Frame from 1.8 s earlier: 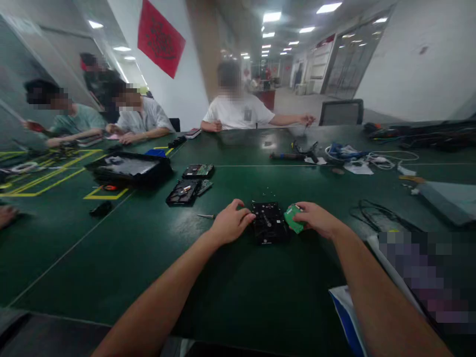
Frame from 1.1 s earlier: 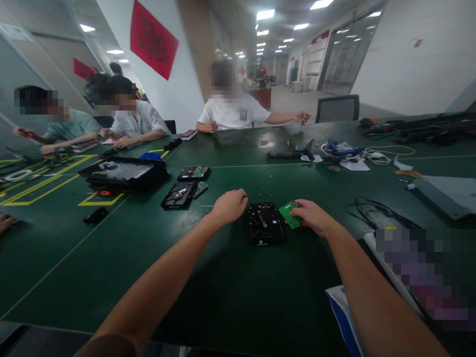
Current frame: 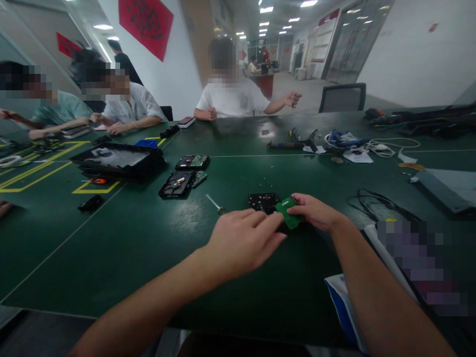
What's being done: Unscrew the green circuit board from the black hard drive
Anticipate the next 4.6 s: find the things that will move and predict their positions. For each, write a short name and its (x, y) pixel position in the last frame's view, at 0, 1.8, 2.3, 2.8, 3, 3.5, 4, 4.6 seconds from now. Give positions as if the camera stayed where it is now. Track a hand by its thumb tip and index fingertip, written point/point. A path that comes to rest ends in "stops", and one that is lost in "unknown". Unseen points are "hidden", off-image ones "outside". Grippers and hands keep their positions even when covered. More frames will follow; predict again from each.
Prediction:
black hard drive: (263, 205) (263, 205) (263, 205) (263, 205) (264, 218) (261, 210) stops
green circuit board: (289, 212) (287, 201) (285, 202) (280, 203) (279, 206) (272, 206) stops
black and yellow screwdriver: (219, 209) hidden hidden hidden (199, 225) stops
right hand: (287, 213)/(286, 205) (285, 197)/(285, 193) (284, 197)/(283, 192) (282, 197)/(282, 188) (282, 195)/(280, 190) (278, 201)/(276, 193) (280, 200)/(278, 191) (275, 201)/(276, 192)

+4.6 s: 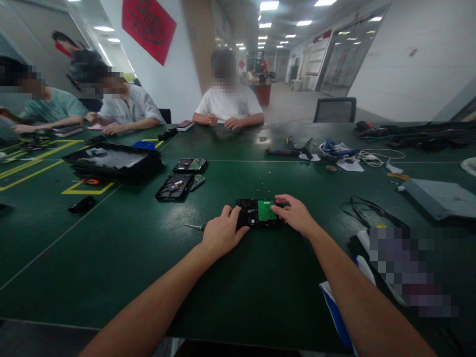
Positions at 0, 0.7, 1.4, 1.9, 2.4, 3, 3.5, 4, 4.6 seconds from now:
black and yellow screwdriver: (199, 228) (199, 228) (199, 228) (199, 228) (199, 228) (228, 210) (269, 196) (307, 182) (304, 173)
left hand: (248, 225)/(241, 208) (247, 225)/(241, 207) (247, 225)/(241, 208) (247, 225)/(240, 208) (247, 224)/(241, 208) (246, 235)/(260, 225) (246, 244)/(259, 240) (313, 315)/(319, 284) (336, 353)/(338, 295)
right hand: (272, 206)/(274, 197) (272, 204)/(268, 201) (278, 210)/(265, 209) (270, 207)/(269, 199) (269, 207)/(270, 198) (250, 227)/(243, 207) (246, 234)/(239, 218) (302, 182)/(306, 181) (304, 170)/(308, 172)

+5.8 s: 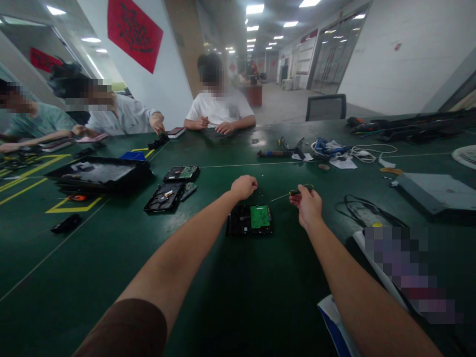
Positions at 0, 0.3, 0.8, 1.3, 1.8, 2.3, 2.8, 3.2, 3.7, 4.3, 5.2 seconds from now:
black hard drive: (251, 220) (251, 220) (251, 220) (251, 220) (251, 220) (251, 220) (251, 220) (251, 220) (251, 220) (243, 241) (257, 243)
green circuit board: (260, 216) (260, 216) (260, 216) (260, 216) (260, 216) (260, 216) (260, 216) (260, 216) (260, 216) (245, 227) (250, 228)
black and yellow screwdriver: (293, 193) (291, 196) (292, 207) (291, 207) (290, 207) (290, 208) (292, 207) (288, 215) stops
left hand: (255, 186)/(256, 187) (253, 180)/(252, 186) (262, 193)/(261, 194) (263, 193)/(262, 194) (253, 192)/(255, 192) (256, 192)/(258, 190) (258, 188)/(260, 186) (279, 189)/(279, 188) (272, 189)/(274, 190) (234, 234)/(238, 227) (250, 261)/(249, 236)
right hand: (298, 185)/(299, 188) (297, 185)/(298, 181) (289, 194)/(289, 190) (287, 194)/(288, 189) (287, 194)/(288, 189) (287, 195)/(288, 189) (287, 196)/(289, 188) (276, 194)/(279, 191) (275, 195)/(277, 194) stops

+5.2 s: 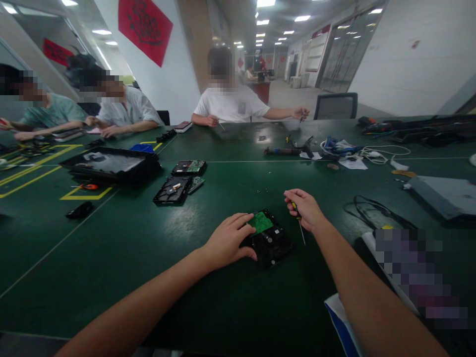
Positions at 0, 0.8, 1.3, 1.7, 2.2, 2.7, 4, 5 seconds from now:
black hard drive: (266, 238) (275, 226) (274, 226) (272, 225) (273, 225) (274, 226) (276, 222) (272, 220)
left hand: (258, 255)/(257, 231) (266, 215)/(263, 201) (265, 216)/(260, 202) (264, 216)/(259, 204) (260, 216)/(261, 202) (260, 223)/(268, 208) (263, 222)/(266, 202) (262, 225)/(262, 209)
right hand: (284, 192)/(287, 195) (275, 206)/(276, 209) (275, 207)/(275, 209) (275, 205)/(276, 208) (277, 205)/(277, 207) (276, 203)/(277, 206) (279, 202)/(280, 204) (274, 204)/(273, 206)

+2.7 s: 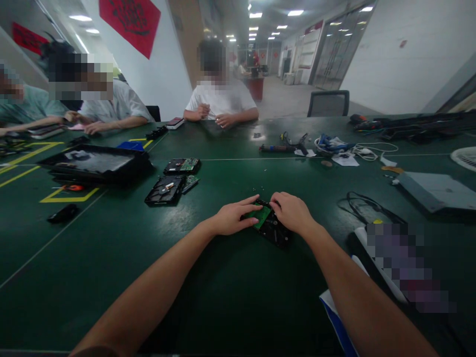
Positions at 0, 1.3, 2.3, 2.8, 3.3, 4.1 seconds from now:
right hand: (272, 201)/(273, 204) (275, 200)/(276, 202) (270, 202)/(270, 205) (267, 204)/(267, 206) (268, 206)/(267, 207) (291, 185)/(295, 168)

